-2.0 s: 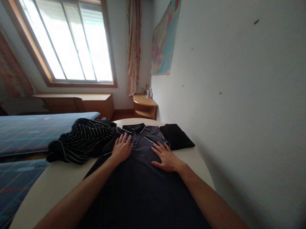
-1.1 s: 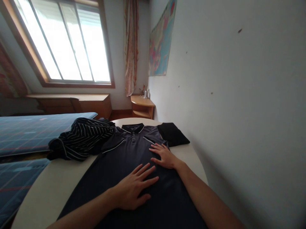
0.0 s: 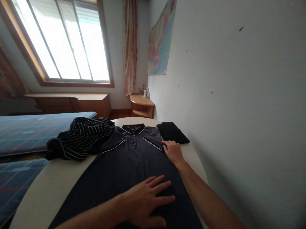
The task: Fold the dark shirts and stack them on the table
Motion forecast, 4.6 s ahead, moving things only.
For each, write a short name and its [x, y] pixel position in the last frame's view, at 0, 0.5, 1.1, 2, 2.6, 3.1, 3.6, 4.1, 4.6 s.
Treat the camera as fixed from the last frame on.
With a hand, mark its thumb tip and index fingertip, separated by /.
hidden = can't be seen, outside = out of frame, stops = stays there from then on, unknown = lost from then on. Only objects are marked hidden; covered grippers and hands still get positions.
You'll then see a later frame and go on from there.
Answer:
dark navy polo shirt with white trim: [132, 172] [130, 172] [130, 163] [126, 162] [129, 169] [130, 168] [135, 165] [137, 166] [134, 168]
left hand: [163, 225]/[177, 197] [150, 185]/[156, 167] [148, 184]/[156, 165] [147, 184]/[155, 166] [149, 177]/[154, 164] [148, 168]/[150, 155] [155, 141]/[160, 138] [153, 140]/[156, 139] [141, 141]/[145, 140]
right hand: [165, 146]/[162, 142] [165, 146]/[162, 140] [148, 131]/[150, 127] [155, 131]/[157, 131] [166, 144]/[167, 145] [163, 141]/[165, 138] [160, 143]/[161, 138] [157, 149]/[158, 147] [148, 153]/[147, 146]

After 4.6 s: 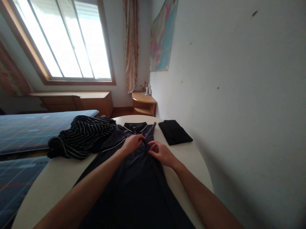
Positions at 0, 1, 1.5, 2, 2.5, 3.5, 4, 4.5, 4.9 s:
left hand: [142, 140]/[146, 139] [140, 143]/[143, 141] [139, 141]/[140, 138] [138, 141]/[140, 139] [140, 145]/[144, 140] [142, 149]/[146, 145] [144, 190]/[153, 186] [152, 216]/[157, 207] outside/[166, 216]
right hand: [149, 153]/[148, 145] [142, 167]/[144, 165] [138, 169]/[142, 168] [141, 172]/[136, 172] [146, 170]/[143, 153] [150, 176]/[151, 176] [152, 155]/[149, 152] stops

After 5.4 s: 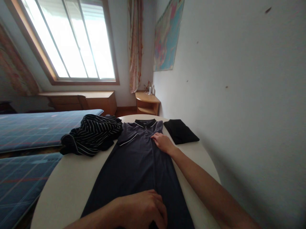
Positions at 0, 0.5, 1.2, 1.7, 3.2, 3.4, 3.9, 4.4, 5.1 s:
dark navy polo shirt with white trim: [140, 167] [139, 166] [139, 165] [139, 165] [143, 161] stops
left hand: outside outside outside [165, 227]/[176, 211] [154, 145]/[156, 139] [154, 145]/[156, 138] [151, 142]/[154, 138] stops
right hand: [154, 139]/[151, 138] [153, 134]/[151, 134] [151, 134]/[149, 134] [149, 136]/[149, 134] [164, 124]/[161, 122] [164, 122]/[160, 122] [158, 117]/[156, 118] [160, 121]/[157, 119] [157, 120]/[155, 119]

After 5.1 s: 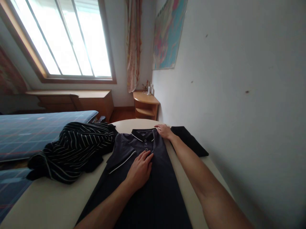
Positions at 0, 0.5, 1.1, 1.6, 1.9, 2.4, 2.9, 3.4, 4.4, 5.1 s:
dark navy polo shirt with white trim: [139, 182] [138, 182] [138, 182] [138, 182] [138, 182] [138, 182] [139, 182] [139, 183] [148, 195] [148, 196]
left hand: [150, 163]/[154, 154] [150, 163]/[154, 154] [151, 163]/[154, 154] [151, 163]/[154, 154] [151, 163]/[154, 154] [151, 163]/[154, 154] [151, 164]/[154, 155] [151, 164]/[154, 154] [156, 160]/[158, 151] [126, 156]/[127, 153]
right hand: [157, 129]/[154, 127] [155, 127]/[154, 125] [159, 129]/[157, 129] [152, 130]/[155, 131] [154, 128]/[155, 128] [158, 130]/[156, 129] [153, 132]/[156, 127] [153, 131]/[154, 130] [160, 163]/[160, 151] [157, 158]/[158, 149]

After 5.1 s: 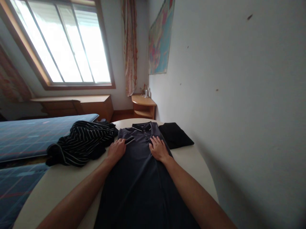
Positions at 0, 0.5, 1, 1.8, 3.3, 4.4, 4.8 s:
dark navy polo shirt with white trim: [142, 173] [143, 174] [142, 174] [142, 174] [135, 164] stops
left hand: [125, 144]/[125, 142] [117, 149]/[120, 143] [112, 149]/[116, 143] [113, 143]/[113, 144] [110, 148]/[114, 146] [113, 144]/[114, 147] [113, 145]/[114, 147]
right hand: [150, 144]/[150, 138] [145, 150]/[142, 145] [128, 181]/[124, 164] [120, 191]/[117, 175] [123, 126]/[125, 125] [128, 124]/[127, 122] [134, 122]/[132, 123]

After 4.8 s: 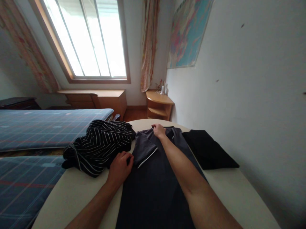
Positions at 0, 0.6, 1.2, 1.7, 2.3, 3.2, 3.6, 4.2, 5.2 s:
dark navy polo shirt with white trim: [159, 183] [159, 183] [160, 184] [160, 186] [178, 189] [182, 192] [174, 186] [177, 195] [179, 201]
left hand: [132, 157]/[133, 159] [132, 157]/[133, 158] [129, 157]/[130, 153] [135, 155]/[133, 153] [168, 155]/[167, 154] [170, 175]/[165, 160] [164, 164]/[162, 151] outside outside
right hand: [155, 127]/[151, 126] [146, 131]/[147, 130] [138, 135]/[135, 134] [143, 131]/[141, 130] [159, 133]/[155, 129] [168, 147]/[168, 144] [166, 148]/[166, 142] [166, 152]/[166, 152] [168, 150]/[165, 149]

